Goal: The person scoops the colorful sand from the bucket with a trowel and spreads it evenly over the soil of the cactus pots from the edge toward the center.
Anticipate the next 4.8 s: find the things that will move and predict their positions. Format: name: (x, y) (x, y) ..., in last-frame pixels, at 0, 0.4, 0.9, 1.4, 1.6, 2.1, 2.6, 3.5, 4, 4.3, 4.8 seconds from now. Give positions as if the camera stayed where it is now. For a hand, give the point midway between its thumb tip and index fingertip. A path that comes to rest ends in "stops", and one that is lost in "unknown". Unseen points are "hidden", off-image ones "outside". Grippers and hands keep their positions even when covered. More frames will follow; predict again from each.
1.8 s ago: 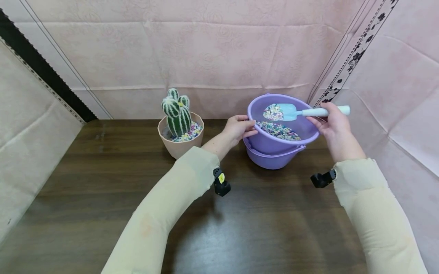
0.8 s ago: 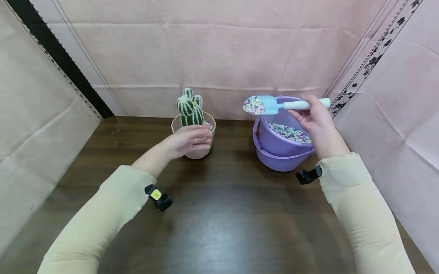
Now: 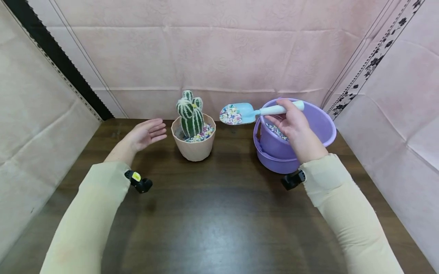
light blue trowel: (259, 112) (252, 114) (243, 116) (235, 122) (232, 123) (226, 126) (225, 129) (223, 130) (225, 125) (228, 123) (229, 121)
cactus in beige pot: (193, 132) (193, 132) (188, 133) (188, 132) (188, 133) (182, 134) (182, 134) (185, 130) (187, 130) (190, 130) (191, 130)
left hand: (161, 121) (172, 125) (167, 128) (169, 123) (166, 124) (162, 130) (162, 127) (165, 130) (168, 130) (170, 130) (171, 131)
right hand: (276, 101) (269, 104) (260, 105) (251, 110) (249, 111) (242, 115) (240, 118) (238, 120) (240, 115) (243, 113) (244, 111)

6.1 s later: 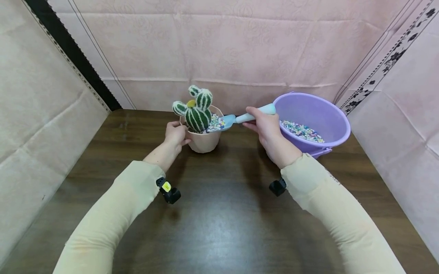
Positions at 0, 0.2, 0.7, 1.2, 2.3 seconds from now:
light blue trowel: (238, 119) (239, 118) (241, 116) (243, 111) (305, 95)
left hand: (182, 125) (184, 126) (189, 127) (188, 126) (225, 139)
right hand: (247, 108) (248, 107) (252, 103) (250, 97) (333, 71)

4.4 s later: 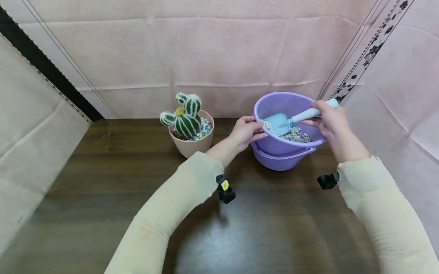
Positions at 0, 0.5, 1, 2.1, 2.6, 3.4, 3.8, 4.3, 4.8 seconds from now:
light blue trowel: (294, 119) (295, 114) (300, 112) (289, 102) (260, 101) (238, 109) (232, 111) (234, 110) (227, 105)
left hand: (259, 120) (259, 120) (258, 120) (203, 141) (171, 135) (164, 131) stops
right hand: (311, 104) (315, 101) (321, 100) (311, 93) (280, 91) (257, 95) (250, 97) (251, 97) (243, 92)

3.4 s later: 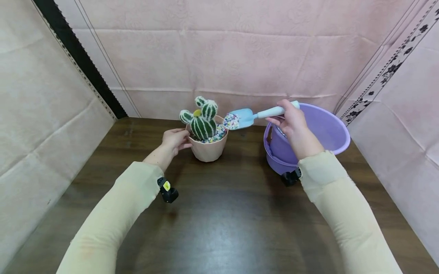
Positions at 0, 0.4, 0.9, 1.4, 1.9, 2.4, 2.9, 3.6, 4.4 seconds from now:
light blue trowel: (258, 116) (252, 117) (253, 116) (248, 111) (239, 107) (241, 103) (265, 104) (323, 105) (314, 133)
left hand: (186, 131) (186, 131) (186, 132) (187, 132) (186, 131) (186, 131) (183, 139) (240, 139) (276, 126)
right hand: (277, 104) (270, 105) (271, 105) (263, 100) (247, 96) (251, 92) (285, 94) (348, 92) (317, 122)

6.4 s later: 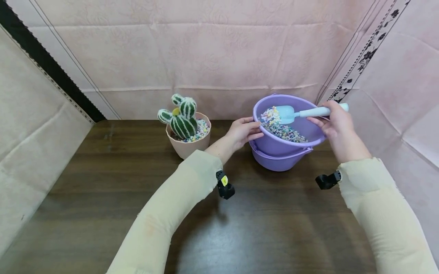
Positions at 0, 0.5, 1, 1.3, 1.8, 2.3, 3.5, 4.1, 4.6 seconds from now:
light blue trowel: (300, 114) (309, 113) (304, 110) (305, 110) (308, 112) (299, 111) (263, 109) (244, 113) (235, 117)
cactus in beige pot: (187, 131) (187, 131) (187, 131) (187, 131) (187, 133) (184, 135) (176, 133) (172, 133) (171, 134)
left hand: (257, 121) (236, 129) (174, 139) (158, 128) (164, 125) (159, 124) (153, 126) (150, 128) (149, 127)
right hand: (321, 103) (331, 104) (327, 102) (327, 103) (329, 105) (322, 102) (283, 100) (264, 104) (255, 107)

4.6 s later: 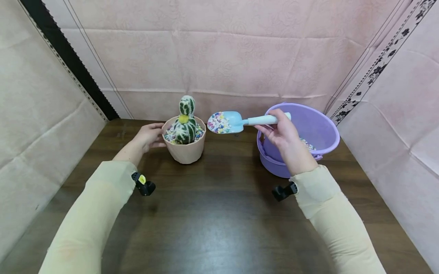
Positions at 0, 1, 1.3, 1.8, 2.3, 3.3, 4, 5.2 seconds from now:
light blue trowel: (248, 122) (223, 135) (222, 133) (222, 130) (225, 126) (223, 119) (219, 118) (214, 116)
right hand: (267, 113) (241, 127) (239, 125) (239, 121) (243, 115) (239, 106) (231, 103) (223, 98)

